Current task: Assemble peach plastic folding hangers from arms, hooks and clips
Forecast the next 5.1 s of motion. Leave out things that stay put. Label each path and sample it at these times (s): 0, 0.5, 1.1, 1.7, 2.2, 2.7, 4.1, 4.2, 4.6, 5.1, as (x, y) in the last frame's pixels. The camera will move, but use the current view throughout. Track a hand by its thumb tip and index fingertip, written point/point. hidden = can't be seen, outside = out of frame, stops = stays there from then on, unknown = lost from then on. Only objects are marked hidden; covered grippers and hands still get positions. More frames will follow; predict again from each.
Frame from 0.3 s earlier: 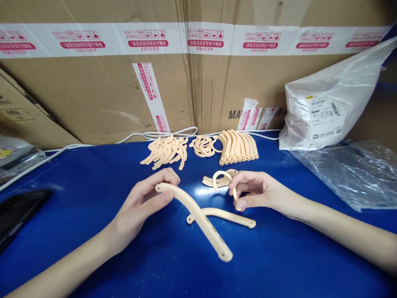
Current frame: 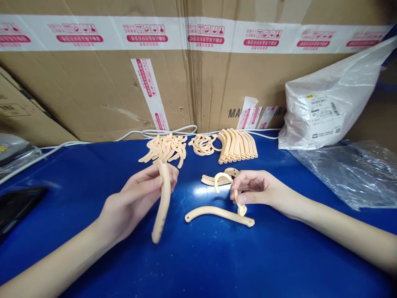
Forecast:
peach plastic hanger arm: (165, 199) (174, 200) (188, 214) (192, 201) (195, 201) (197, 202) (204, 203) (203, 203) (205, 205) (205, 206)
peach plastic hanger hook: (231, 180) (233, 174) (225, 180) (223, 177) (223, 182) (222, 180) (225, 171) stops
left hand: (165, 177)/(171, 183) (188, 200)/(187, 203) (194, 222)/(192, 218) (198, 204)/(201, 196) (199, 206)/(204, 200) (197, 209)/(205, 204) (199, 208)/(208, 204) stops
right hand: (237, 202)/(236, 194) (237, 200)/(233, 196) (227, 199)/(223, 199) (223, 195)/(219, 191) (225, 196)/(216, 189) (224, 186)/(223, 191) (224, 187)/(217, 182) (224, 188)/(218, 182) (226, 189)/(221, 184) (222, 193)/(219, 191)

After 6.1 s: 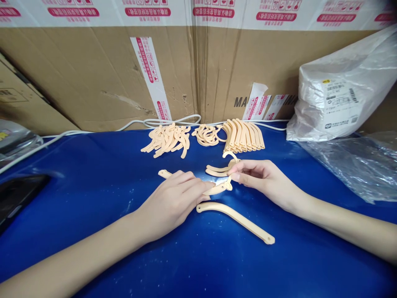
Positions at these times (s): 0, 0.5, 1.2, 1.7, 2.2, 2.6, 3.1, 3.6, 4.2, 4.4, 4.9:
peach plastic hanger arm: (212, 190) (212, 192) (215, 192) (216, 190) (212, 186) (207, 191) (206, 194) (174, 210) (175, 210) (175, 211) (181, 212)
peach plastic hanger arm: (237, 217) (237, 217) (237, 217) (237, 217) (237, 217) (237, 217) (237, 217) (223, 202) (225, 215) (229, 204) (231, 190)
peach plastic hanger hook: (236, 159) (239, 161) (241, 163) (239, 163) (240, 158) (244, 160) (229, 160) (203, 158) (202, 157) (204, 157) (211, 160)
left hand: (205, 194)/(214, 188) (206, 197)/(216, 189) (205, 196)/(215, 185) (207, 196)/(217, 184) (208, 193)/(215, 179) (208, 195)/(221, 185) (215, 195)/(214, 201) (203, 181)/(204, 180) (204, 176)/(213, 175) (206, 176)/(214, 180) (212, 175)/(214, 195)
right hand: (232, 176)/(230, 180) (232, 178)/(234, 183) (233, 178)/(232, 183) (233, 178)/(232, 183) (231, 180)/(223, 175) (235, 190)/(221, 180) (234, 208)/(218, 185) (232, 202)/(231, 201) (230, 228)/(235, 217) (233, 215)/(237, 207) (235, 199)/(230, 195)

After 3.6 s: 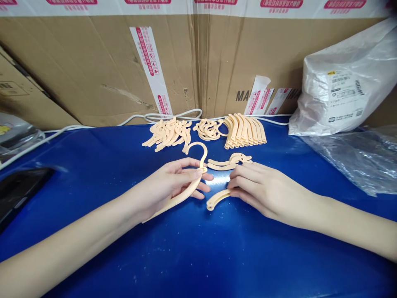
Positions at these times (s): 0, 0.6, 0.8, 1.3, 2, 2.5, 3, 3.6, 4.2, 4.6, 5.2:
peach plastic hanger arm: (177, 199) (177, 199) (178, 200) (184, 201) (187, 208) (187, 212) (185, 211) (186, 213) (185, 211) (185, 209) (194, 208)
peach plastic hanger arm: (225, 195) (227, 207) (232, 196) (233, 182) (227, 181) (229, 183) (229, 186) (229, 189) (228, 189) (229, 190) (237, 170)
peach plastic hanger hook: (205, 150) (204, 149) (206, 148) (213, 151) (216, 149) (219, 155) (215, 153) (217, 151) (219, 152) (219, 154) (220, 162)
left hand: (205, 172)/(206, 171) (206, 166)/(215, 166) (208, 167)/(216, 172) (214, 166)/(216, 185) (220, 172)/(228, 183) (223, 177)/(228, 178) (222, 175)/(222, 178) (225, 177)/(228, 177) (221, 174)/(227, 177) (219, 178)/(225, 182) (221, 181)/(216, 200)
right hand: (234, 192)/(233, 193) (232, 217)/(237, 208) (235, 204)/(239, 197) (237, 190)/(232, 186) (238, 181)/(230, 176) (240, 182)/(233, 178) (236, 191)/(229, 179) (236, 196)/(231, 183) (235, 196)/(232, 188) (236, 198)/(233, 191) (235, 185)/(233, 173)

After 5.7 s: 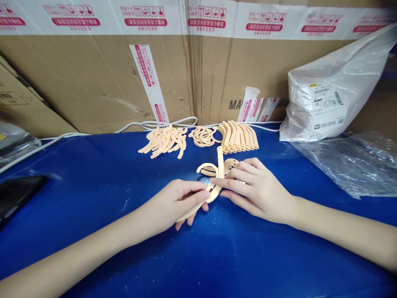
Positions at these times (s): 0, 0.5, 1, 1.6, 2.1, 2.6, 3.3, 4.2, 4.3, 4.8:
peach plastic hanger arm: (188, 214) (191, 215) (216, 214) (223, 197) (234, 189) (241, 182) (236, 182) (225, 180) (223, 183) (223, 185)
peach plastic hanger arm: (221, 171) (220, 172) (230, 153) (232, 148) (235, 154) (238, 153) (232, 164) (232, 162) (233, 162) (237, 155)
peach plastic hanger hook: (213, 166) (211, 167) (224, 155) (228, 154) (233, 162) (238, 161) (232, 172) (231, 168) (231, 168) (232, 162)
peach plastic hanger clip: (210, 174) (210, 174) (210, 174) (210, 174) (223, 173) (208, 173) (177, 178) (184, 176) stops
peach plastic hanger clip: (228, 164) (228, 164) (228, 164) (228, 164) (223, 168) (209, 168) (181, 166) (195, 171) stops
left hand: (211, 192)/(210, 206) (213, 195)/(207, 214) (222, 225)/(215, 210) (211, 200)/(216, 196) (218, 209)/(219, 175) (206, 220)/(202, 175) (184, 186)/(186, 162) (189, 179)/(192, 179) stops
right hand: (224, 193)/(212, 181) (225, 193)/(214, 185) (236, 169)/(238, 176) (241, 166)/(243, 168) (258, 166)/(249, 168) (260, 164)/(252, 164) (249, 170)/(246, 173) (226, 191)/(223, 179) (227, 187)/(229, 185) (228, 189)/(226, 184)

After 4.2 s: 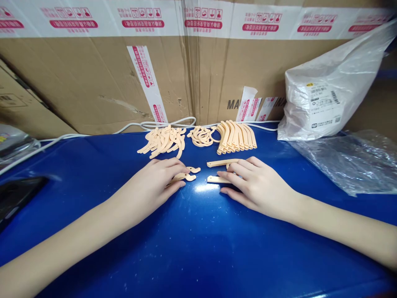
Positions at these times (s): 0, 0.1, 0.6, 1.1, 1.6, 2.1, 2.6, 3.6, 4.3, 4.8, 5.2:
peach plastic hanger arm: (222, 180) (220, 182) (220, 184) (223, 189) (224, 187) (221, 191) (222, 191) (220, 195) (221, 198) (222, 196) (226, 195)
peach plastic hanger arm: (230, 161) (231, 162) (233, 154) (238, 156) (238, 157) (238, 157) (238, 156) (236, 157) (233, 162) (232, 165) (233, 161)
peach plastic hanger clip: (182, 175) (182, 176) (181, 177) (182, 180) (187, 179) (199, 182) (203, 185) (199, 195) (199, 201) (199, 202) hidden
left hand: (186, 179)/(190, 178) (186, 180)/(190, 180) (188, 178)/(190, 178) (187, 180)/(188, 183) (194, 182)/(194, 184) (203, 187)/(202, 188) (204, 187)/(202, 196) (207, 200)/(195, 199) (204, 200)/(194, 199) (208, 203)/(191, 202) (209, 201)/(192, 201)
right hand: (223, 190)/(220, 178) (224, 186)/(227, 184) (225, 188)/(223, 184) (227, 195)/(227, 190) (226, 192)/(221, 182) (224, 196)/(217, 187) (223, 196)/(216, 187) (223, 198)/(215, 187) (220, 203)/(228, 202) (220, 202)/(229, 201) (221, 201)/(215, 197)

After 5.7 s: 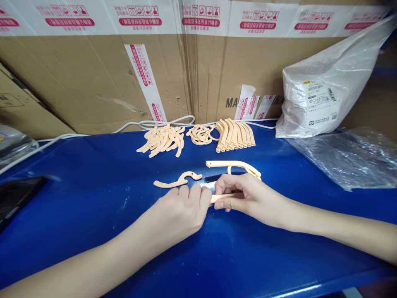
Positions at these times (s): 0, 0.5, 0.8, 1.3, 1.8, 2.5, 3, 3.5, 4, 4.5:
peach plastic hanger arm: (228, 196) (227, 202) (227, 204) (227, 203) (229, 193) (221, 188) (220, 193) (218, 195) (220, 195) (221, 194)
peach plastic hanger clip: hidden hidden (210, 208) (197, 194) (193, 187) (203, 180) (199, 192) (201, 195) hidden hidden
left hand: (199, 196)/(195, 204) (190, 207)/(192, 220) (188, 209)/(192, 221) (217, 205)/(203, 212) (211, 197)/(200, 206) (202, 179)/(196, 201) (208, 198)/(195, 200) (206, 199)/(189, 198) (201, 198)/(189, 199) (204, 196)/(190, 197)
right hand: (215, 204)/(222, 202) (216, 213)/(221, 210) (215, 213)/(222, 216) (216, 218)/(220, 211) (220, 201)/(220, 194) (222, 194)/(218, 189) (220, 198)/(224, 198) (217, 201)/(222, 201) (219, 199)/(221, 200) (220, 198)/(221, 199)

